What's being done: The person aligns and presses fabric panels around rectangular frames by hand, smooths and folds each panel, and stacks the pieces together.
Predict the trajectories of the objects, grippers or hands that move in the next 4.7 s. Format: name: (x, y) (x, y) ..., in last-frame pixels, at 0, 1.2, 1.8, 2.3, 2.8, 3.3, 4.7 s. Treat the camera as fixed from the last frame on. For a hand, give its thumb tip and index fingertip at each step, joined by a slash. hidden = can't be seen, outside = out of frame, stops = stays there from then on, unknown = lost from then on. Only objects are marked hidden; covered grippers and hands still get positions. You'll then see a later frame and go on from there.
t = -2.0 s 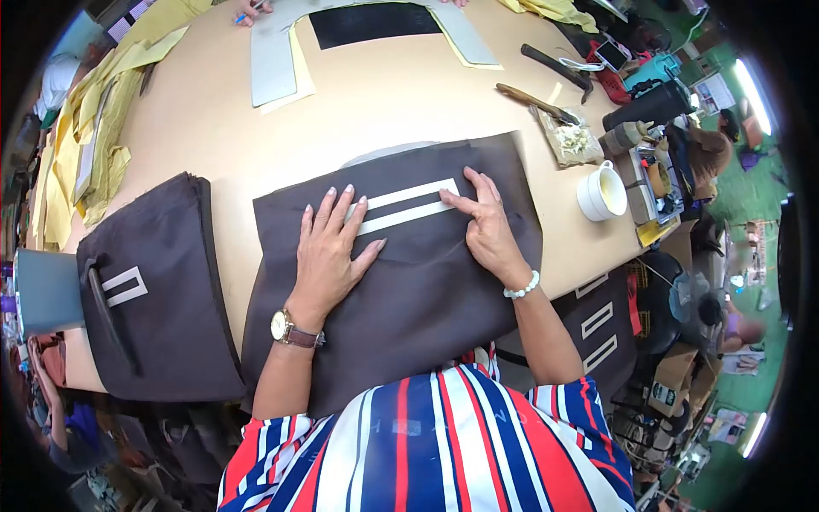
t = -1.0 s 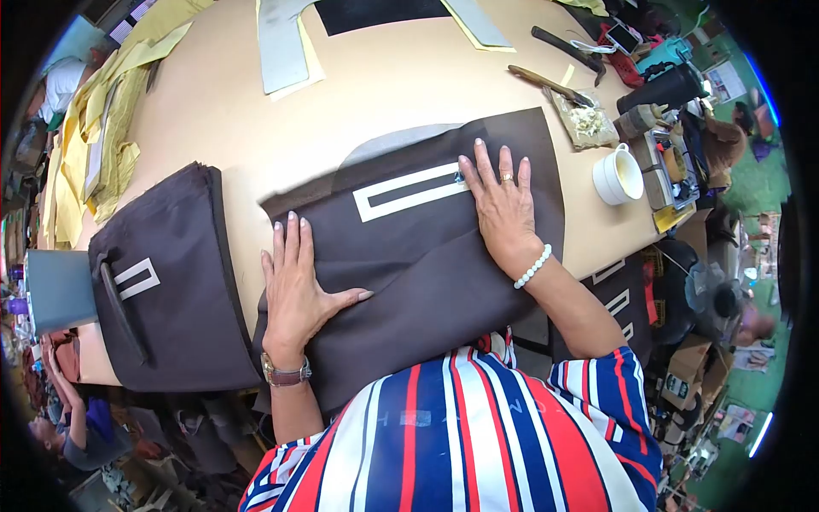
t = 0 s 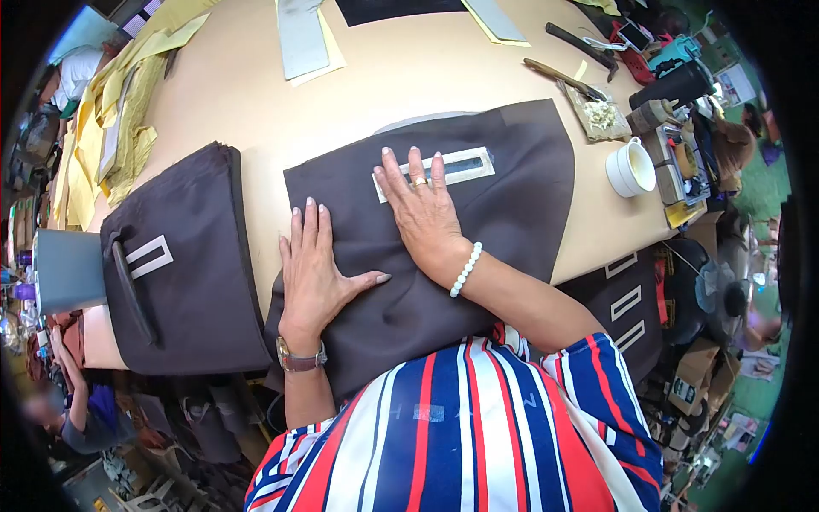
dark brown fabric panel with white rectangular frame: (416, 262) (443, 239) (390, 136) outside (452, 174) (450, 188) (437, 216)
left hand: (378, 276)/(319, 207) (305, 274)/(302, 235) (207, 73)/(215, 47) (146, 140)/(137, 96) (314, 284)/(315, 265) (334, 190)/(332, 160) (378, 145)/(356, 104)
right hand: (403, 206)/(381, 168) (560, 265)/(598, 237) (530, 17)/(536, 15) outside (585, 197)/(600, 166) (562, 122)/(590, 100) (534, 132)/(574, 100)

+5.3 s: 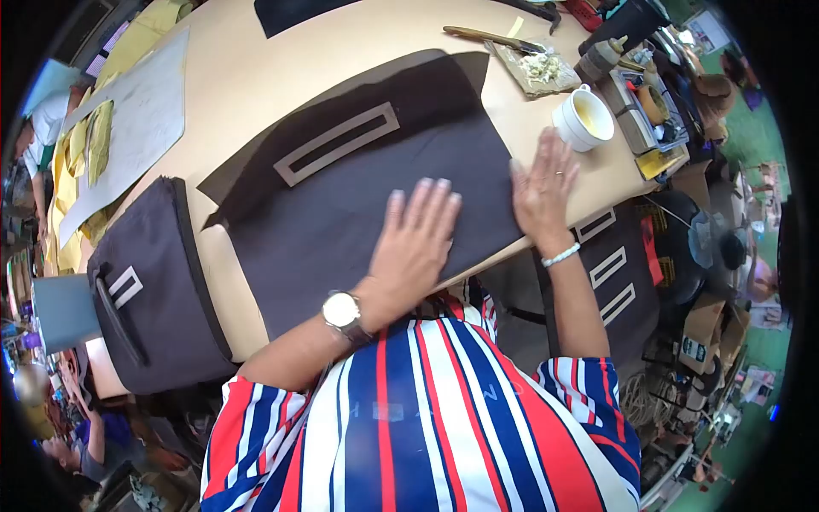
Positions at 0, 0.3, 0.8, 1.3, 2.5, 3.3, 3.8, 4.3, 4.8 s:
left hand: (448, 246)/(448, 196) (523, 288)/(522, 234) (315, 356)/(283, 322) (262, 229)/(224, 232) (246, 240)/(217, 208) (247, 235)/(217, 210) (246, 235)/(219, 208) (244, 233)/(217, 205) (245, 237)/(210, 211)
right hand: (512, 164)/(546, 130) (523, 158)/(555, 127) (518, 162)/(548, 128) (456, 118)/(500, 83) (538, 71)/(548, 49) (550, 72)/(553, 57) (561, 76)/(558, 57) (537, 175)/(553, 118) (493, 130)/(488, 61)

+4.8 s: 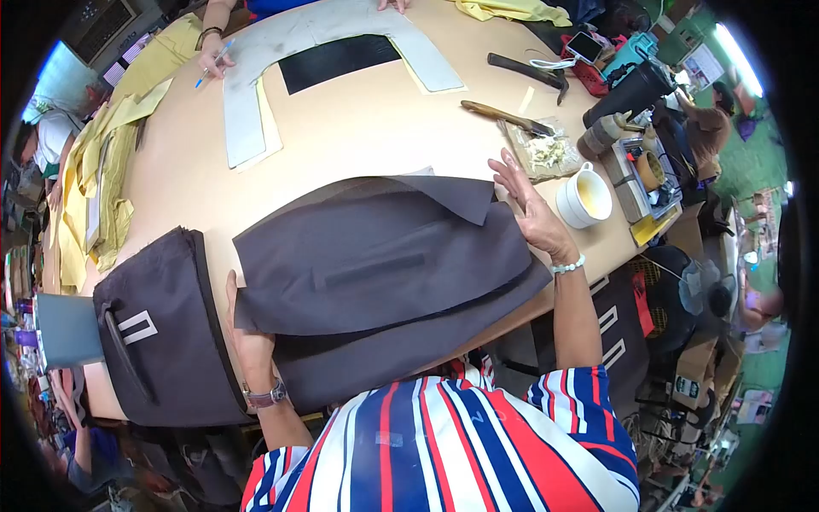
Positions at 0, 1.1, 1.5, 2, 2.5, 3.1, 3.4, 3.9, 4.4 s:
dark brown fabric panel with white rectangular frame: (390, 282) (380, 275) (374, 277) (374, 279) (376, 277) (382, 267) (392, 252) (584, 336) (576, 393)
left hand: (267, 303)/(232, 273) (264, 271)/(236, 273) (253, 266)/(223, 256) (243, 244)/(243, 263) (245, 246)/(236, 243) (246, 263)/(243, 242) (246, 256)/(241, 224) (512, 326)/(545, 315) (557, 367)/(580, 353)
right hand: (503, 221)/(504, 151) (455, 171)/(485, 133) (473, 154)/(507, 137) (476, 158)/(502, 134) (466, 153)/(501, 132) (469, 140)/(499, 124) (474, 135)/(505, 107) (664, 328)/(679, 318) (655, 336)/(666, 323)

